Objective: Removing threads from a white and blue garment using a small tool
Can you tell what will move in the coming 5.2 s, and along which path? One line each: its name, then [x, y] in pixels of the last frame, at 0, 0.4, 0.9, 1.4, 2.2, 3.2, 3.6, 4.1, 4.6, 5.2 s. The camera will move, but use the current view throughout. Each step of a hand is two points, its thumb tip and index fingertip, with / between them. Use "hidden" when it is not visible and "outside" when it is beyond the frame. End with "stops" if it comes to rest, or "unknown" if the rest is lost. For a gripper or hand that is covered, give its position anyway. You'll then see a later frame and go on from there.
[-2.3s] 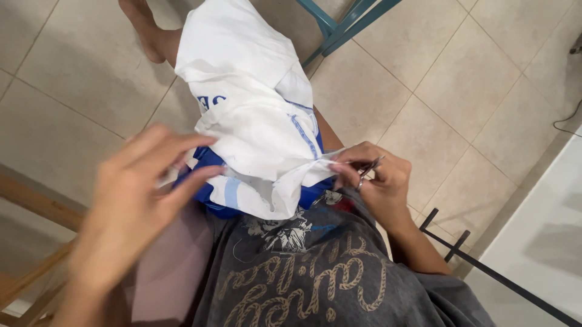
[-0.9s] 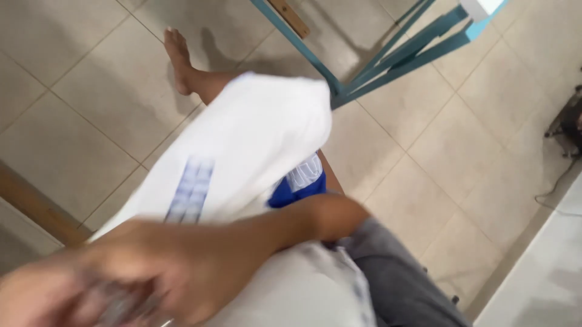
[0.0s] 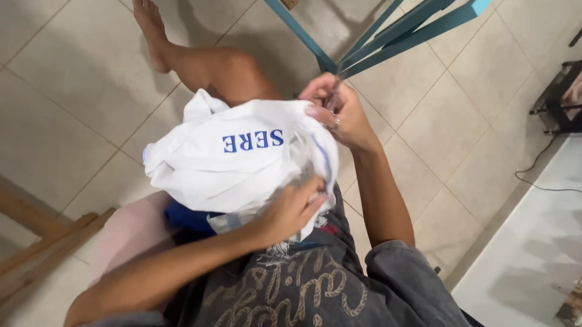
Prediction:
white and blue garment: [244, 163] [254, 168] [296, 165] [298, 177] [259, 163] [248, 160] [255, 160] stops
small metal scissors: [334, 98] [335, 135] hidden hidden [323, 140] [331, 178] [372, 240] [291, 220] stops
left hand: [326, 200]/[326, 194] [242, 201]/[211, 141] [265, 172]/[268, 158] [221, 224]/[230, 226] [230, 186]/[218, 182] [270, 199]/[272, 195] [274, 199]/[274, 198] [268, 202]/[275, 196] stops
right hand: [302, 109]/[302, 90] [316, 132]/[318, 115] [314, 163]/[324, 136] [310, 150]/[312, 115] [299, 142]/[299, 116] [299, 181]/[302, 168] [317, 260]/[339, 196] [266, 243]/[291, 224] [268, 241]/[300, 229] [268, 249]/[281, 228]

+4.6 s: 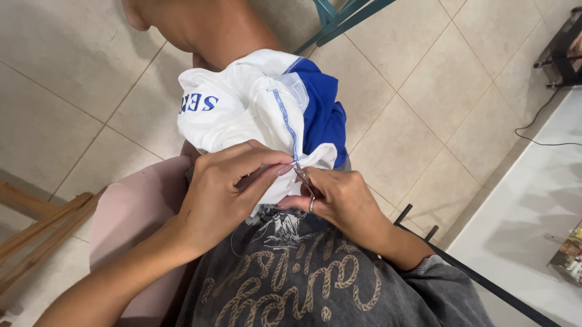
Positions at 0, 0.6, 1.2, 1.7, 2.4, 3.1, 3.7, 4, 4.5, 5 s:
small metal scissors: [307, 185] [308, 190] [309, 190] [310, 187] [354, 153] [304, 197] [304, 182] [307, 179] [307, 185] [306, 189]
left hand: [284, 167]/[291, 161] [281, 167]/[291, 158] [278, 165]/[289, 157] [279, 167]/[290, 162] [274, 158]/[279, 151] [282, 159]/[287, 153] stops
right hand: [282, 210]/[317, 195] [284, 218]/[296, 195] [286, 220]/[294, 199] [286, 214]/[295, 200] [310, 150]/[315, 144] [279, 229]/[297, 202] [278, 209]/[299, 192] [282, 203]/[290, 195] [281, 218]/[294, 201] [280, 220]/[297, 209]

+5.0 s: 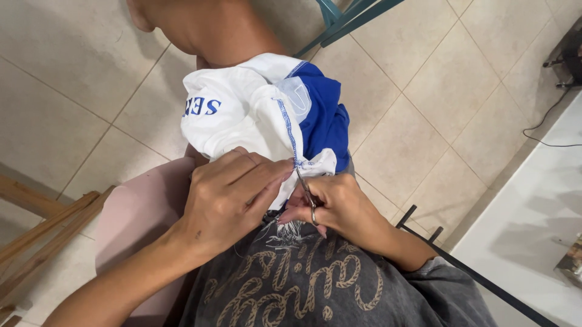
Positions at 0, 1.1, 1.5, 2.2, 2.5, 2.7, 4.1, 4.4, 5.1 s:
small metal scissors: [307, 194] [353, 187] [355, 160] [308, 200] [305, 186] [306, 183] [308, 190] [309, 190] [353, 184]
left hand: [282, 167]/[290, 163] [281, 167]/[289, 161] [276, 161]/[280, 154] [284, 164]/[290, 154] stops
right hand: [281, 225]/[298, 214] [305, 188]/[315, 174] [314, 150]/[318, 143] [282, 227]/[296, 201] [277, 213]/[297, 194] [278, 209]/[294, 191] [281, 216]/[297, 205] [283, 216]/[297, 206] [309, 184]/[312, 172]

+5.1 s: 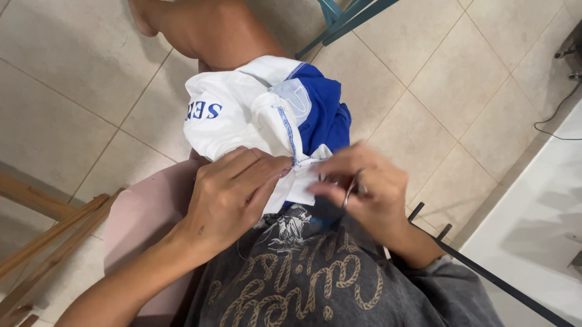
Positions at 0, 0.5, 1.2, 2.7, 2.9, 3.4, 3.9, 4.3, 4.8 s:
small metal scissors: [352, 187] [355, 162] [306, 196] [309, 187] [311, 189] [309, 191] [312, 185] [344, 179] [346, 171]
left hand: [280, 167]/[290, 162] [279, 166]/[281, 155] [286, 164]/[291, 155] [283, 166]/[294, 163] [281, 163]/[291, 160] [280, 162]/[291, 160] [283, 167]/[294, 163] [287, 169]/[293, 158] [296, 178]/[288, 154]
right hand: [308, 188]/[311, 176] [315, 155]/[319, 145] [283, 226]/[294, 203] [284, 217]/[299, 202] [286, 218]/[298, 209] [285, 221]/[301, 209] [286, 210]/[307, 210] [303, 178]/[311, 152] [311, 162]/[309, 152]

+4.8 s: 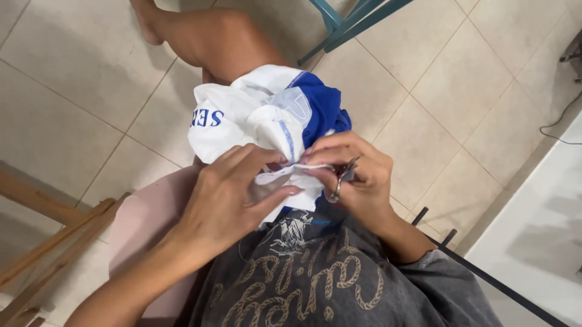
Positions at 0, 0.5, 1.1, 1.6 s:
small metal scissors: [342, 178] [367, 209] [308, 191] [313, 186]
left hand: [294, 184]/[285, 161] [294, 156]/[299, 148] [288, 165]/[295, 155] [286, 168]/[294, 159]
right hand: [308, 169]/[306, 160] [332, 202]/[332, 200] [283, 214]/[290, 188] [288, 209]/[292, 191]

